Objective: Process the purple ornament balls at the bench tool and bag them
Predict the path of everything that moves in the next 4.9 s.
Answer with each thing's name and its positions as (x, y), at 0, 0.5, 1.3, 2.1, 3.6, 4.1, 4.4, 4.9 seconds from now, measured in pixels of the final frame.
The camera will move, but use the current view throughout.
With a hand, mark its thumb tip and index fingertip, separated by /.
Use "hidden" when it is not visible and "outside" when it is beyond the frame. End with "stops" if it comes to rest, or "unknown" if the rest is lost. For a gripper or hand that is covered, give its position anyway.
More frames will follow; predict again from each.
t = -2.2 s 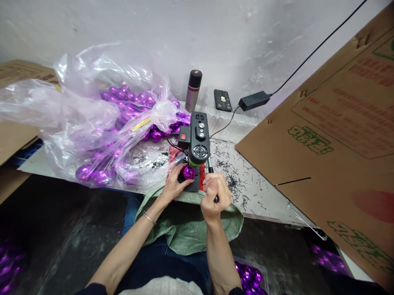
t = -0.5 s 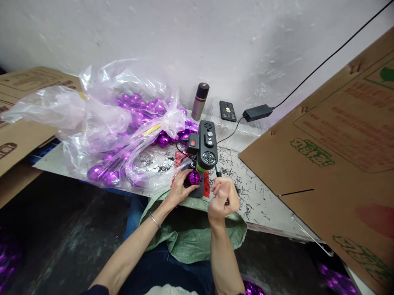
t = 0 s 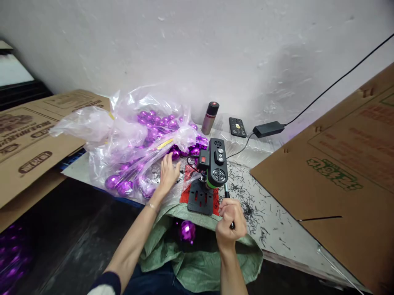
purple ornament ball: (175, 152) (176, 161) (186, 176) (205, 192) (205, 192) (199, 221) (193, 223) hidden
black drill press lever: (230, 211) (228, 212) (236, 208) (237, 207) (223, 212) (230, 212) stops
left hand: (180, 165)/(175, 155) (179, 164)/(174, 154) (184, 173)/(186, 171) (205, 199)/(202, 184) (206, 200)/(202, 184) (193, 224)/(191, 199) (180, 161)/(181, 155) (190, 161)/(186, 155)
right hand: (229, 208)/(220, 221) (227, 208)/(218, 220) (234, 201)/(223, 215) (234, 199)/(225, 211) (224, 215)/(214, 220) (229, 208)/(219, 219) stops

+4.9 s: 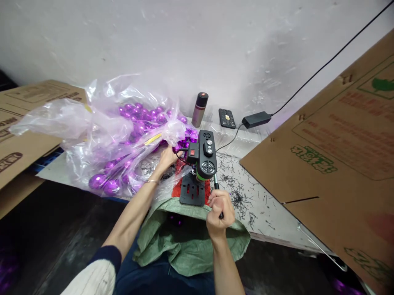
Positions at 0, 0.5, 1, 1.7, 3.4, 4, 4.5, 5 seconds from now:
purple ornament ball: (177, 149) (184, 184) (194, 183) (178, 190) hidden hidden hidden hidden
purple ornament ball: hidden (174, 159) (174, 159) (174, 159) hidden (172, 168) (180, 181) (194, 183)
black drill press lever: (219, 202) (227, 194) stops
left hand: (181, 155)/(177, 149) (185, 184)/(183, 176) (197, 191)/(191, 177) (179, 191)/(179, 184) unknown
right hand: (218, 198)/(210, 210) (223, 187)/(215, 201) (222, 192)/(213, 205) (217, 193)/(212, 200) unknown

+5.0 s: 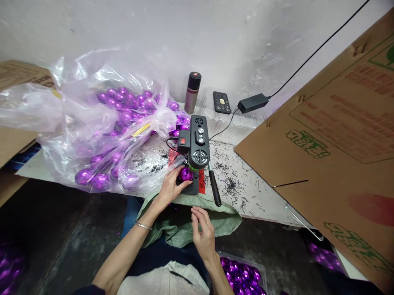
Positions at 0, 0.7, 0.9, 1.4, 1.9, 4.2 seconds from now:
purple ornament ball: hidden hidden hidden (175, 136) (175, 136) (168, 140)
black drill press lever: (215, 188) (215, 188) (215, 188) (209, 193) stops
left hand: (190, 181)/(185, 167) (193, 179)/(188, 167) (193, 180)/(188, 167) (193, 181)/(188, 168) (193, 181)/(188, 168) (176, 139)/(172, 139)
right hand: (195, 217)/(189, 211) (211, 203)/(214, 193) (208, 197)/(228, 186) (206, 192)/(199, 195) (206, 195)/(199, 198) (209, 187)/(200, 200)

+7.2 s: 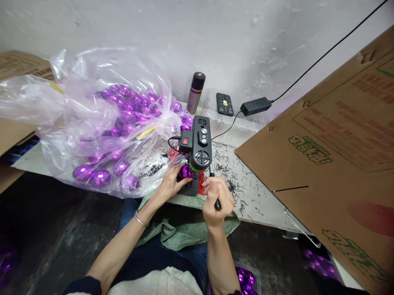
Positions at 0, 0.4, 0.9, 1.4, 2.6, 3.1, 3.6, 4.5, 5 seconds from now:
purple ornament ball: (187, 172) (189, 175) (189, 176) (190, 176) (186, 196) hidden hidden hidden hidden
left hand: (190, 178)/(187, 166) (193, 183)/(190, 168) (193, 183)/(189, 168) (192, 183)/(189, 168) (186, 203)/(186, 186) unknown
right hand: (212, 185)/(201, 196) (211, 186)/(202, 196) (207, 193)/(197, 197) (207, 195)/(198, 199) (213, 184)/(203, 197) stops

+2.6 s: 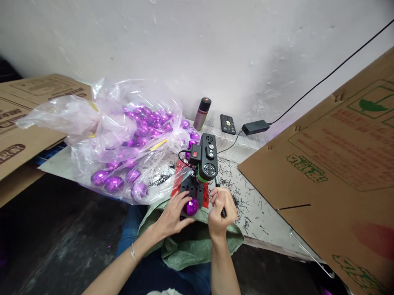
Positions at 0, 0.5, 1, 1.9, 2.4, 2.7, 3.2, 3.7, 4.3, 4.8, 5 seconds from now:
black drill press lever: (220, 200) (217, 201) (217, 199) (220, 200) (221, 202) (220, 202) (219, 202) (219, 202) (214, 204) stops
right hand: (220, 193)/(210, 205) (217, 197)/(207, 208) (217, 196)/(208, 206) (218, 194)/(210, 204) (218, 194)/(209, 204) (218, 194)/(210, 205) (218, 195)/(210, 205) (218, 194)/(209, 203) (214, 200)/(205, 207) (212, 204)/(203, 207) (213, 204)/(203, 207)

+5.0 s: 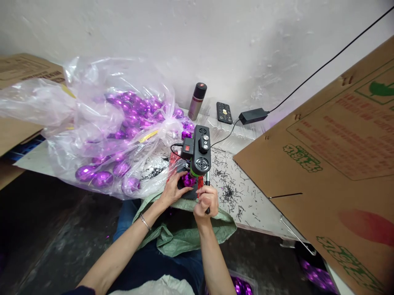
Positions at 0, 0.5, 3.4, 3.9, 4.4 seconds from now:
black drill press lever: (207, 197) (204, 198) (217, 191) stops
green woven sack: (184, 225) (184, 225) (179, 220) (170, 238) (176, 233)
left hand: (192, 187)/(187, 174) (191, 187)/(187, 174) (166, 161)/(165, 153) stops
right hand: (206, 198)/(197, 201) (203, 198)/(195, 202) (153, 244)/(150, 236) outside (151, 277)/(154, 255)

